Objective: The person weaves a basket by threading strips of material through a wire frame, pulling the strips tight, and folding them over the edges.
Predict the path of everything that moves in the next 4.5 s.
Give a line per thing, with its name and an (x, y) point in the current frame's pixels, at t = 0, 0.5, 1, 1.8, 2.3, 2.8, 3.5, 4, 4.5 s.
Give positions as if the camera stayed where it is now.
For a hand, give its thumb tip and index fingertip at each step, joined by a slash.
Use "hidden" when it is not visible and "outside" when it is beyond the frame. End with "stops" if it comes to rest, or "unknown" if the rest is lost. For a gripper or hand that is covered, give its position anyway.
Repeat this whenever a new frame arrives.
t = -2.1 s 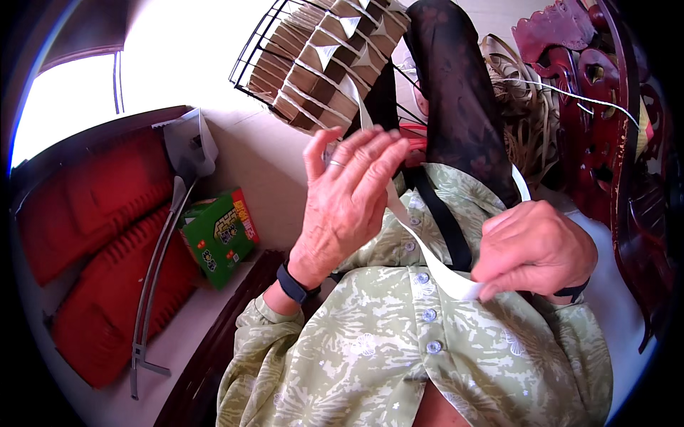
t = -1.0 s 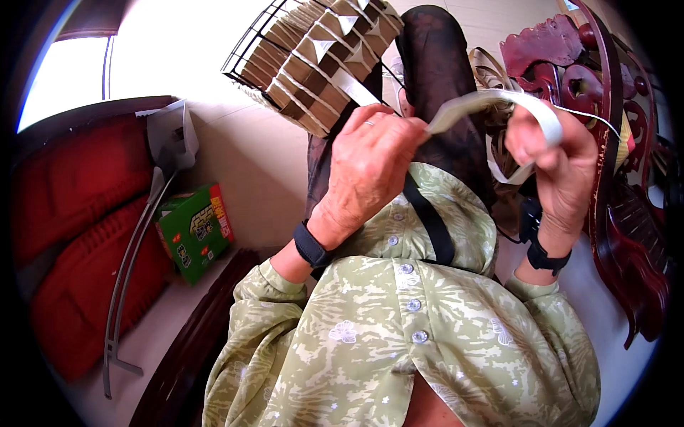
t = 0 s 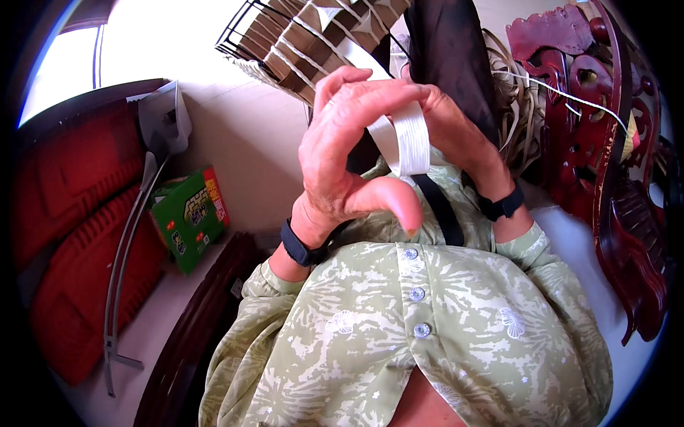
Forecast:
long white weaving strip: (408, 139) (405, 169) (412, 129) (363, 76) (336, 109) (329, 117) (384, 125) (356, 118) (350, 117)
left hand: (421, 227)/(406, 91) (395, 112)/(390, 100) (410, 136)/(406, 125) (389, 107)/(369, 94) (318, 131)/(308, 127) (314, 133)/(304, 119) (384, 139)/(381, 148) (361, 139)/(366, 150) (359, 153)/(351, 153)
right hand: (379, 123)/(367, 113) (437, 107)/(446, 81) (397, 113)/(389, 110) (377, 69)/(385, 67) (389, 87)/(387, 70) (371, 92)/(376, 76) (477, 42)/(460, 28) (375, 82)/(368, 71) (382, 70)/(397, 69)

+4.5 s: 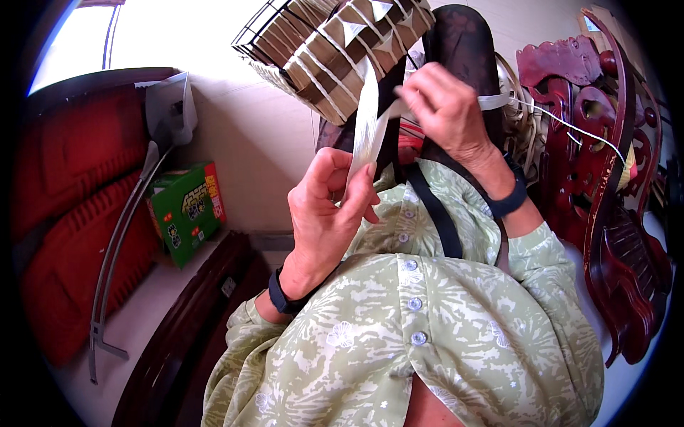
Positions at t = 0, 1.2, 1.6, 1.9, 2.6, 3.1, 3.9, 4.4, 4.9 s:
wire-frame woven basket: (329, 53) (329, 53) (329, 53) (329, 53) (345, 44) (348, 43) (351, 38) (349, 44) (349, 44)
long white weaving strip: (366, 133) (365, 139) (348, 135) (355, 114) (369, 105) (450, 151) (447, 161) (376, 106) (370, 96)
left hand: (371, 170)/(363, 169) (349, 167)/(346, 157) (335, 141)/(333, 137) (327, 117)/(340, 107) (334, 68)/(327, 63) (327, 60)/(325, 61) (320, 58)/(314, 52) (305, 43)/(301, 33) (257, 42)/(251, 31)
right hand: (400, 91)/(414, 91) (361, 162)/(350, 145) (361, 127)/(365, 124) (366, 111)/(367, 107) (373, 96)/(378, 106) (355, 83)/(356, 85) (357, 76)/(356, 83) (397, 95)/(396, 90) (388, 92)/(391, 83)

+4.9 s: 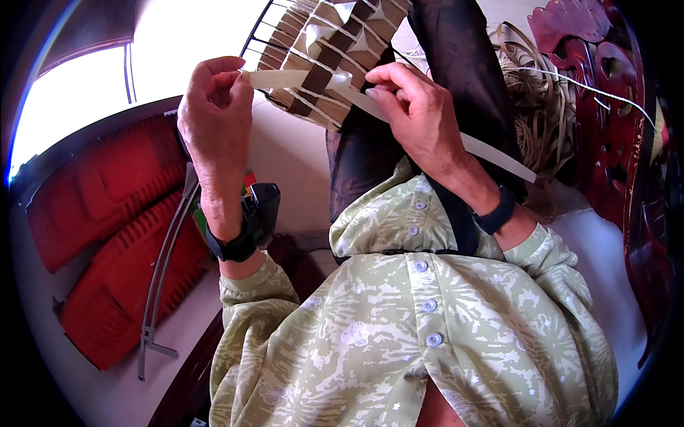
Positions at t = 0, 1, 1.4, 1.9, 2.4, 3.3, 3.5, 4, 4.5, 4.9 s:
long white weaving strip: (358, 98) (370, 103) (366, 116) (381, 107) (464, 113) (379, 107) (370, 111) (356, 117) (332, 138) (333, 121)
left hand: (243, 74)/(236, 65) (295, 93)/(292, 83) (350, 127)/(357, 126) (353, 133)/(366, 94) (391, 131)/(395, 122) (381, 130)/(391, 140) (377, 138)/(388, 145) (376, 154)/(370, 147) (337, 144)/(326, 148) (333, 127)/(315, 117)
right hand: (376, 89)/(377, 80) (378, 114)/(398, 105) (392, 138)/(393, 131) (397, 177)/(402, 154) (530, 121)/(521, 104) (415, 103)/(393, 85) (392, 74)/(357, 64) (358, 88)/(340, 78) (354, 137)/(349, 125) (359, 134)/(362, 121)

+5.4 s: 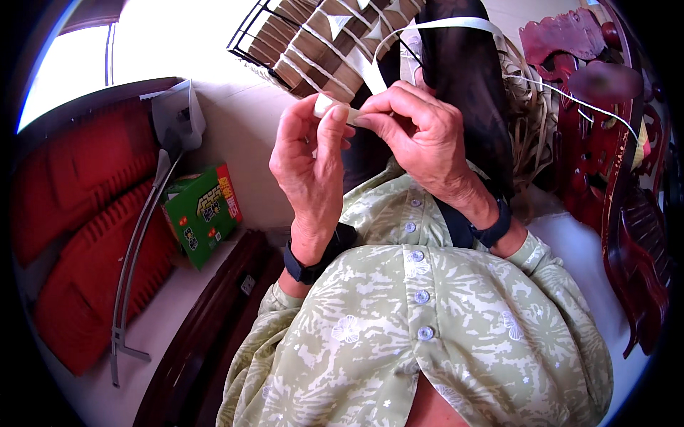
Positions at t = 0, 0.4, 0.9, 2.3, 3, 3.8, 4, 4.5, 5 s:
wire-frame woven basket: (321, 41) (321, 41) (335, 32) (341, 25) (334, 33) stops
long white weaving strip: (344, 110) (353, 109) (362, 90) (423, 36) (355, 58) (346, 83) (333, 89) (342, 50) (326, 36)
left hand: (335, 106)/(334, 102) (333, 97)/(349, 96) (323, 61)/(313, 60) (288, 44)/(287, 39) (266, 40)/(256, 48) (224, 51)/(221, 62) (222, 47)/(218, 55) (215, 42)/(210, 47) (206, 42)/(203, 52)
right hand: (365, 115)/(370, 109) (367, 112)/(368, 108) (367, 85)/(372, 85) (349, 67)/(354, 67) (380, 45)/(389, 30) (355, 119)/(371, 120) (342, 139)/(358, 137) (390, 34)/(398, 28) outside

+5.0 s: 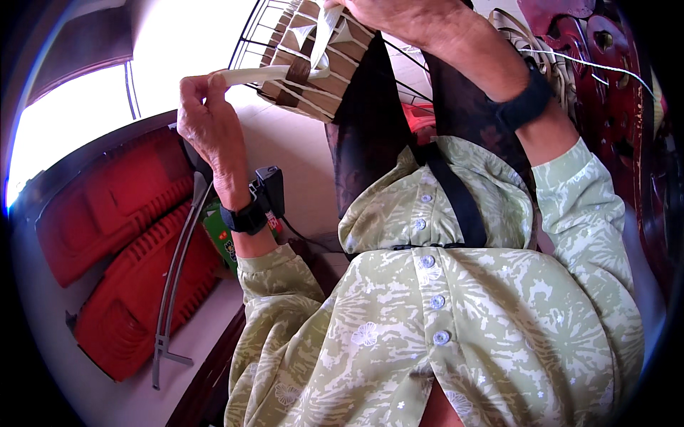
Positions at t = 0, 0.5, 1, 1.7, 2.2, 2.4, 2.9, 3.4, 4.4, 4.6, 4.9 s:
wire-frame woven basket: (308, 56) (308, 56) (309, 43) hidden outside outside (345, 54) (355, 63) (348, 51) stops
long white weaving strip: (321, 48) (321, 43) (359, 21) hidden hidden hidden hidden (444, 99) (429, 72) (432, 64) (470, 46)
left hand: (214, 74)/(214, 82) (244, 22)/(226, 16) (284, 25)/(280, 39) unknown
right hand: outside outside (397, 38)/(394, 31) (337, 12)/outside (446, 18)/(450, 4) outside/(451, 6) (466, 84)/(452, 77) (456, 142)/(466, 108) (461, 109)/(460, 82) (445, 102)/(443, 69) (444, 77)/(449, 64)

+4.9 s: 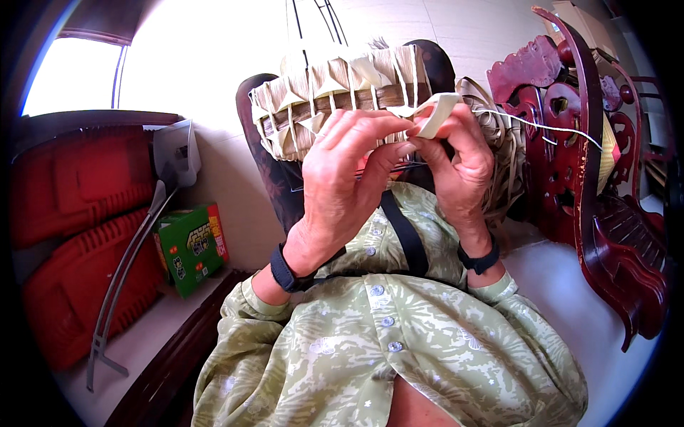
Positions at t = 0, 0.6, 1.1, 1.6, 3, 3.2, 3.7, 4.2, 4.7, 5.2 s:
wire-frame woven basket: (338, 98) (338, 98) (338, 104) (350, 107) (331, 113) (331, 113) (347, 104) stops
long white weaving strip: (436, 113) (449, 87) (419, 75) (436, 75) (505, 134) (536, 144) (446, 188) (416, 144) (429, 140) (430, 142)
left hand: (400, 142)/(404, 125) (401, 127)/(407, 117) (357, 92)/(364, 76) (359, 83)/(363, 73) (458, 179)/(460, 173) (518, 268)/(523, 250) (336, 72)/(339, 62) (356, 86)/(361, 77) (342, 84)/(350, 72) (348, 88)/(354, 77)
right hand: (410, 135)/(417, 125) (447, 124)/(440, 120) (394, 105)/(409, 103) (392, 114)/(409, 116) (594, 318)/(596, 222) (599, 319)/(586, 308) (549, 163)/(542, 151) (422, 153)/(425, 167) (443, 146)/(438, 167) (449, 151)/(444, 171)

